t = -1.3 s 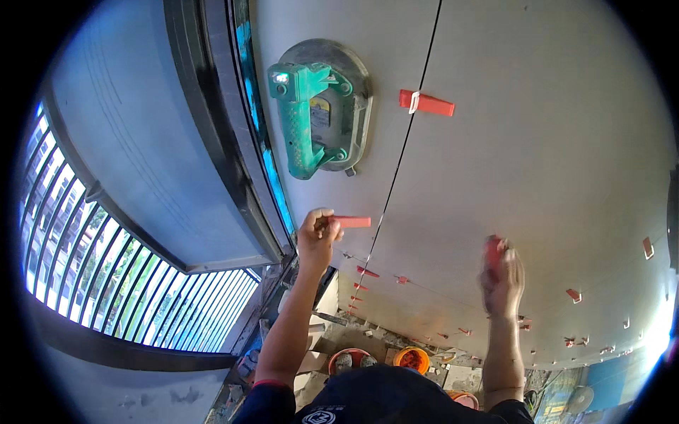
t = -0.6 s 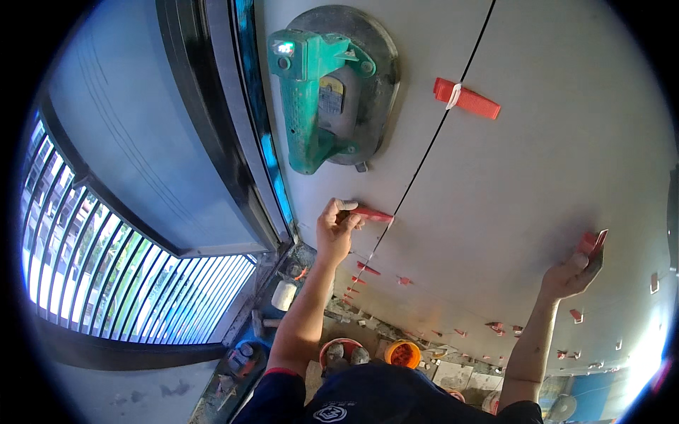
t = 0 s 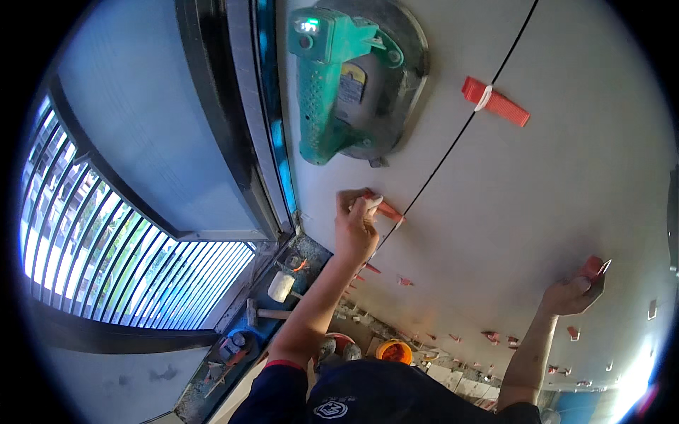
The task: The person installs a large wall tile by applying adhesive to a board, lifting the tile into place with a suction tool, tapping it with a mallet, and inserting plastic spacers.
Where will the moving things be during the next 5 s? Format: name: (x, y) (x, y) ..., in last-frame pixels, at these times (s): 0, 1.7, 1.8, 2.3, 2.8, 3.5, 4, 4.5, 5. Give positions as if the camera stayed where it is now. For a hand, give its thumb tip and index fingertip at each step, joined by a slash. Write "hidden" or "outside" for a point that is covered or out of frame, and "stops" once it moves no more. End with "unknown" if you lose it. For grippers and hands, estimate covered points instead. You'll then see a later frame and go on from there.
red leveling wedge: (385, 209) (407, 216) stops
red leveling wedge: hidden hidden hidden hidden (370, 333) (359, 285) (363, 243) (366, 243) (369, 245)
handful of red leveling wedges: (594, 268) (405, 303) (396, 309) (377, 318) (388, 317) (427, 297) (589, 263) (581, 276) (582, 276)
left hand: (371, 207)/(379, 199) (372, 287)/(375, 271) (371, 296)/(375, 280) (368, 328)/(370, 303) (370, 322)/(371, 302) (350, 284)/(346, 272) (356, 236)/(350, 235) (356, 233)/(352, 234) (363, 240)/(357, 241)
right hand: (587, 280)/(597, 262) (423, 305)/(412, 301) (410, 310)/(400, 306) (382, 328)/(375, 321) (384, 326)/(379, 323) (426, 306)/(427, 296) (576, 267)/(577, 262) (571, 272)/(570, 269) (568, 274)/(569, 270)

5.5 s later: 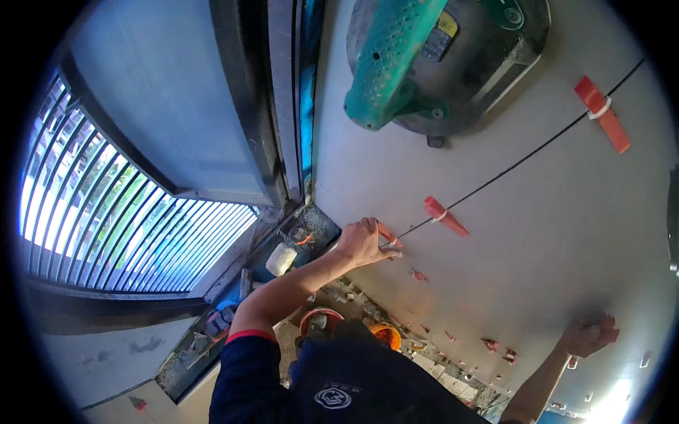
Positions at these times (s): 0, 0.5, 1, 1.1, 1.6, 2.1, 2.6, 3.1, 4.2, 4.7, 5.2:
red leveling wedge: hidden hidden hidden (371, 320) (313, 234) (323, 182) (322, 180) (320, 178) (319, 186) stops
handful of red leveling wedges: (609, 330) (602, 334) (402, 316) (378, 329) (506, 298) (573, 304) (573, 306) (574, 310) (312, 323) (282, 353) (305, 328)
left hand: (398, 255)/(374, 229) (395, 250)/(380, 239) (381, 314)/(384, 304) (368, 322)/(372, 312) (306, 228)/(306, 223) (315, 194)/(323, 186) (316, 191)/(323, 183) (322, 181)/(318, 174) (310, 317)/(315, 313) (272, 338)/(278, 337) (297, 312)/(303, 313)
right hand: (602, 325)/(609, 320) (596, 330)/(598, 320) (402, 325)/(403, 311) (377, 331)/(378, 317) (498, 309)/(505, 291) (567, 308)/(580, 292) (565, 310)/(580, 295) (568, 310)/(582, 296) (340, 294)/(356, 279) (330, 190)/(340, 167) (334, 176)/(337, 166)

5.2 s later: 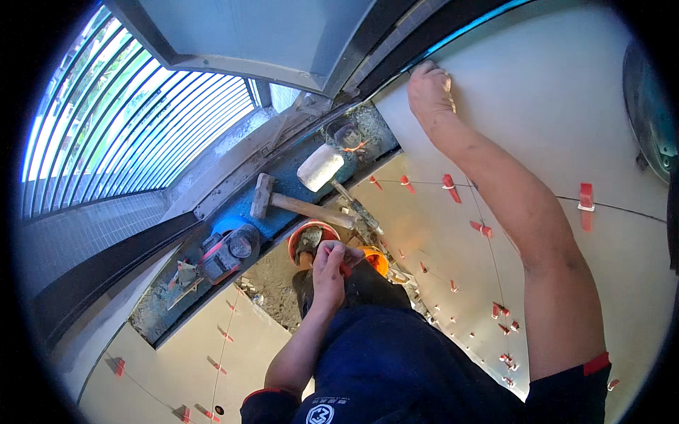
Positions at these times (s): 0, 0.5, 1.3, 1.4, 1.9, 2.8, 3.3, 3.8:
handful of red leveling wedges: (345, 269) (338, 275) (335, 283) (330, 286) (351, 230) (390, 126) (387, 283) hidden
left hand: (337, 245)/(344, 248) (327, 253)/(334, 253) (325, 260)/(332, 260) (322, 263)/(329, 263) (386, 91)/(381, 99) (414, 105)/(405, 114) (386, 264)/(380, 261) (379, 260)/(375, 257)
right hand: (425, 85)/(434, 75) (427, 93)/(429, 86) (418, 97)/(428, 97) (408, 124)/(424, 121) (430, 322)/(432, 323) (386, 341)/(378, 345) (369, 357)/(363, 361) (336, 357)/(333, 360)

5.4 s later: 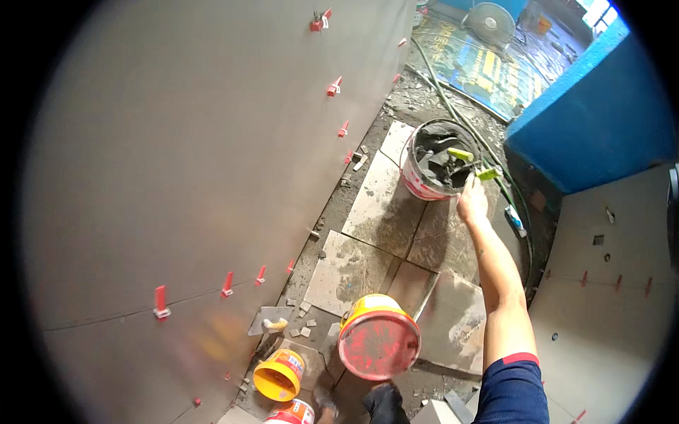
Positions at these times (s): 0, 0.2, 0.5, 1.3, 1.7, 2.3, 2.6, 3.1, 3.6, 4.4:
trowel with green handle: (452, 155) (453, 154) (445, 163) (389, 332) outside hidden hidden hidden hidden hidden
right hand: (458, 195)/(474, 173) (457, 164)/(475, 144) (447, 165)/(456, 167) (403, 350)/(406, 331) outside unknown

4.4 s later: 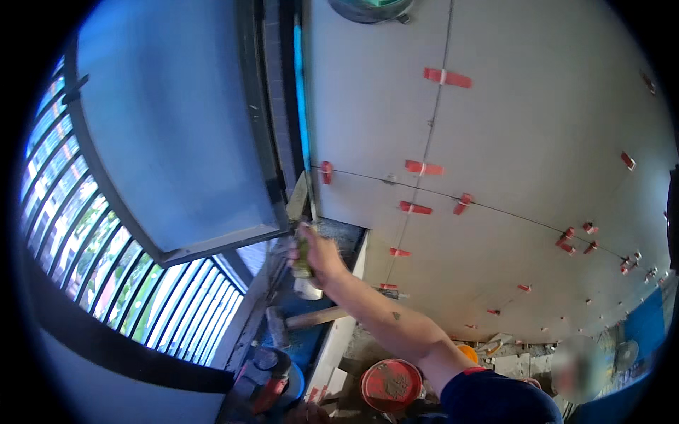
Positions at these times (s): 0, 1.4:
trowel with green handle: (300, 226) (323, 228)
right hand: (300, 225)/(297, 234) (327, 226)/(324, 234)

